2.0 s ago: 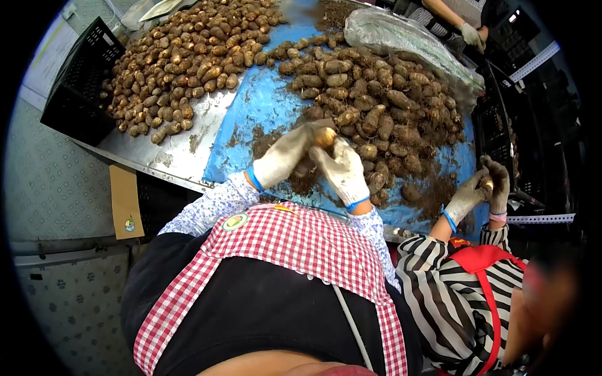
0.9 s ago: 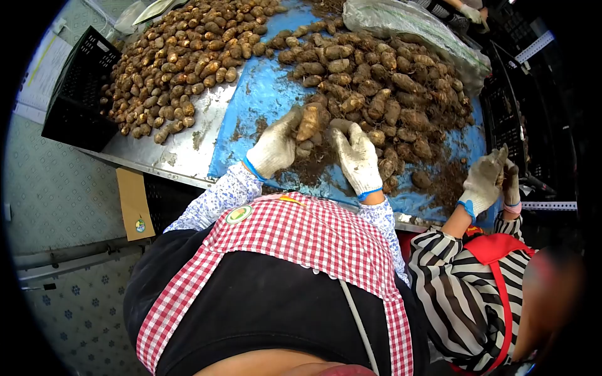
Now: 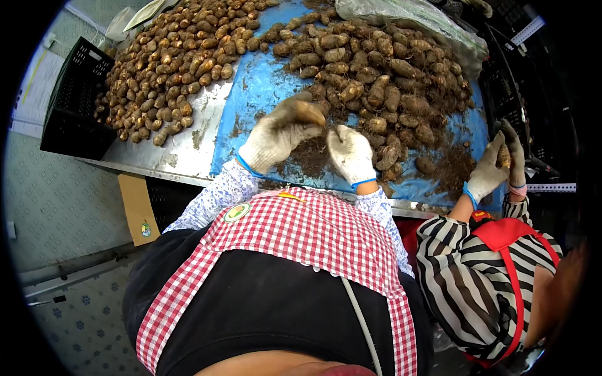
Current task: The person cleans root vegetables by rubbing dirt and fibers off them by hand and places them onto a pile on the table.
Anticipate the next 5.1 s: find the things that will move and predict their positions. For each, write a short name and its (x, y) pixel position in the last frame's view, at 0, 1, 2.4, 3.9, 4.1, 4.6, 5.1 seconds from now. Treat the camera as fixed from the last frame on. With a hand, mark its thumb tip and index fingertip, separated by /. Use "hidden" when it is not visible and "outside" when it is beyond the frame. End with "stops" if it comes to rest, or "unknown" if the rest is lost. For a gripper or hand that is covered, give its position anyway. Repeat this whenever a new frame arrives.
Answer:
brown taro root with pale tip: hidden hidden (332, 112) (299, 100) (312, 112) (307, 106) (305, 104)
left hand: (301, 114)/(310, 96) (312, 85)/(314, 72) (320, 114)/(324, 105) (284, 92)/(299, 95) (293, 96)/(310, 102) (292, 95)/(318, 102) (289, 92)/(306, 101)
right hand: (334, 133)/(337, 143) (312, 149)/(317, 145) (338, 109)/(344, 108) (321, 130)/(320, 127) (320, 124)/(327, 124) (330, 120)/(342, 118) (319, 127)/(327, 126)

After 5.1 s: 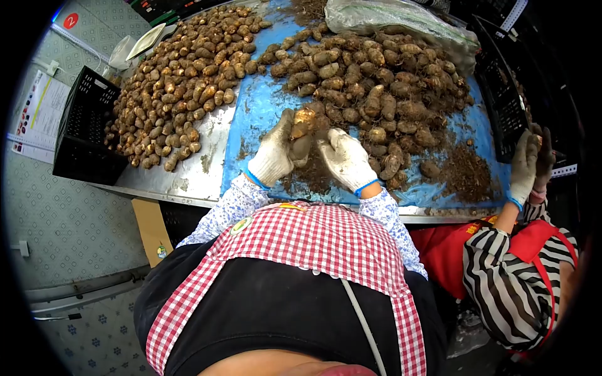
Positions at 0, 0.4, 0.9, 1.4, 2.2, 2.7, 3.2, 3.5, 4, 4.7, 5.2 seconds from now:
brown taro root with pale tip: (303, 122) (305, 123) (313, 136) (312, 145) (294, 136) hidden hidden hidden hidden hidden hidden
small taro root with orange tip: hidden hidden hidden hidden hidden hidden (323, 130) (323, 139) (316, 144) (301, 128) (291, 128)
left hand: (287, 113)/(304, 119) (289, 118)/(305, 113) (306, 136)/(315, 119) (299, 128)/(304, 119) (299, 136)/(304, 125) (246, 88)/(260, 84) (313, 114)/(324, 120) (315, 122)/(322, 123) (318, 133)/(324, 137) (288, 114)/(306, 121) (284, 111)/(308, 123)
right hand: (318, 143)/(326, 141) (322, 138)/(328, 141) (333, 136)/(332, 130) (317, 146)/(323, 136) (321, 152)/(322, 146) (350, 120)/(348, 109) (322, 133)/(331, 121) (328, 132)/(334, 131) (320, 135)/(326, 133) (319, 130)/(317, 129) (316, 143)/(321, 138)

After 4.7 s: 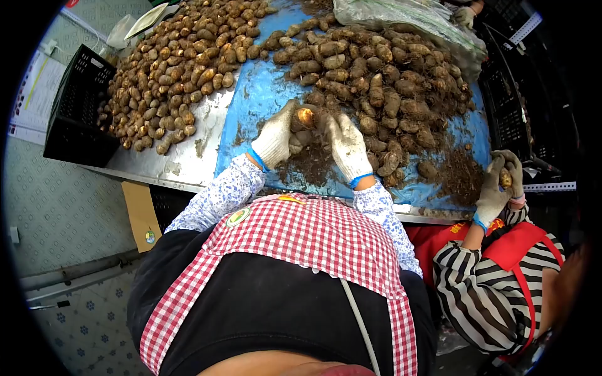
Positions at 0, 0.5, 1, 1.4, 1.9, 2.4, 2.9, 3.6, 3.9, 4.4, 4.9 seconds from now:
small taro root with orange tip: (303, 118) (293, 118) (299, 131) (316, 126) (297, 116) (297, 114) (304, 125) (309, 130) (287, 125) (290, 122) (290, 128)
left hand: (290, 103)/(308, 111) (287, 100)/(312, 114) (295, 109)/(318, 123) (307, 135)/(315, 114) (285, 111)/(298, 106) (288, 116)/(304, 104) (292, 128)/(306, 113) (296, 116)/(314, 120) (274, 101)/(309, 116) (274, 102)/(305, 106) (282, 108)/(297, 107)
right hand: (323, 122)/(320, 121) (318, 134)/(323, 129) (317, 135)/(318, 131) (314, 133)/(317, 136) (321, 133)/(335, 126) (308, 149)/(312, 143) (322, 128)/(329, 129) (311, 138)/(313, 141) (319, 135)/(327, 135) (315, 134)/(320, 136) (307, 144)/(313, 148)

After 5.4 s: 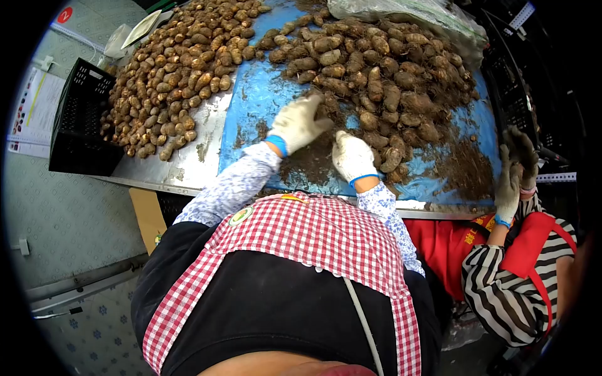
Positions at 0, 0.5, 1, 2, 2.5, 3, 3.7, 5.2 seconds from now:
plump brown taro root: (322, 113) (315, 123) (325, 119) (321, 125) (313, 123) (298, 111) (314, 114) (313, 127)
left hand: (321, 122)/(317, 101) (298, 109)/(322, 113) (315, 101)/(323, 96) (310, 121)/(315, 112) (290, 100)/(313, 101) (281, 101)/(302, 101) (297, 125)/(315, 104) (311, 129)/(309, 108)
right hand: (337, 145)/(339, 139) (319, 125)/(331, 121) (325, 119)/(329, 115) (319, 128)/(318, 118) (310, 129)/(308, 125) (332, 123)/(331, 117) (315, 129)/(325, 131) (314, 139)/(322, 111)

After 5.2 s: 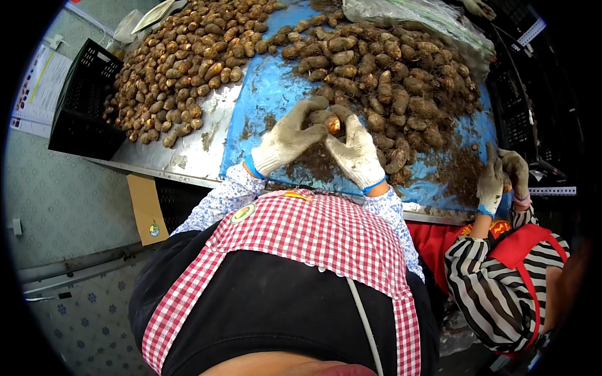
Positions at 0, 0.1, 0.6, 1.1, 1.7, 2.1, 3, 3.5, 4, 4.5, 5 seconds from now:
plump brown taro root: (325, 122) (324, 126) (324, 129) (324, 130) (323, 131) (326, 130) (323, 140) (310, 142) (314, 149) (309, 156) (307, 131)
left hand: (324, 123)/(323, 104) (322, 127)/(322, 109) (318, 125)/(322, 115) (318, 127)/(321, 116) (307, 122)/(314, 113) (315, 125)/(319, 115) (311, 130)/(317, 129) (301, 131)/(307, 132) (302, 140)/(310, 135) (295, 148)/(304, 143) (279, 131)/(287, 111)
right hand: (327, 133)/(335, 107) (323, 138)/(331, 108) (325, 142)/(325, 112) (324, 146)/(324, 113) (326, 145)/(326, 111) (330, 143)/(324, 111) (325, 149)/(316, 121) (315, 152)/(308, 122) (313, 157)/(317, 131) (309, 164)/(314, 137) (299, 131)/(317, 114)

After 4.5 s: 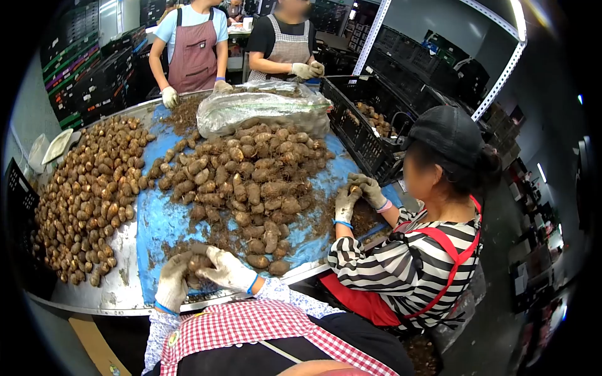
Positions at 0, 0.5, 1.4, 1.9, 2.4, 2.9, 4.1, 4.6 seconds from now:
plump brown taro root: (198, 264) (188, 246) (165, 248) (167, 253) (160, 255) (141, 236) (149, 248) (147, 241)
left hand: (186, 261)/(192, 256) (171, 252)/(171, 236) (160, 249)/(167, 241) (148, 247)/(167, 242) (147, 248)/(160, 239) (126, 231)/(144, 227) (138, 232)/(151, 239) (128, 230)/(148, 226)
right hand: (201, 270)/(197, 249) (182, 248)/(190, 231) (160, 244)/(163, 240) (171, 251)/(178, 248) (160, 261)/(175, 261) (162, 238)/(161, 231) (154, 239)/(154, 233) (151, 245)/(160, 245)

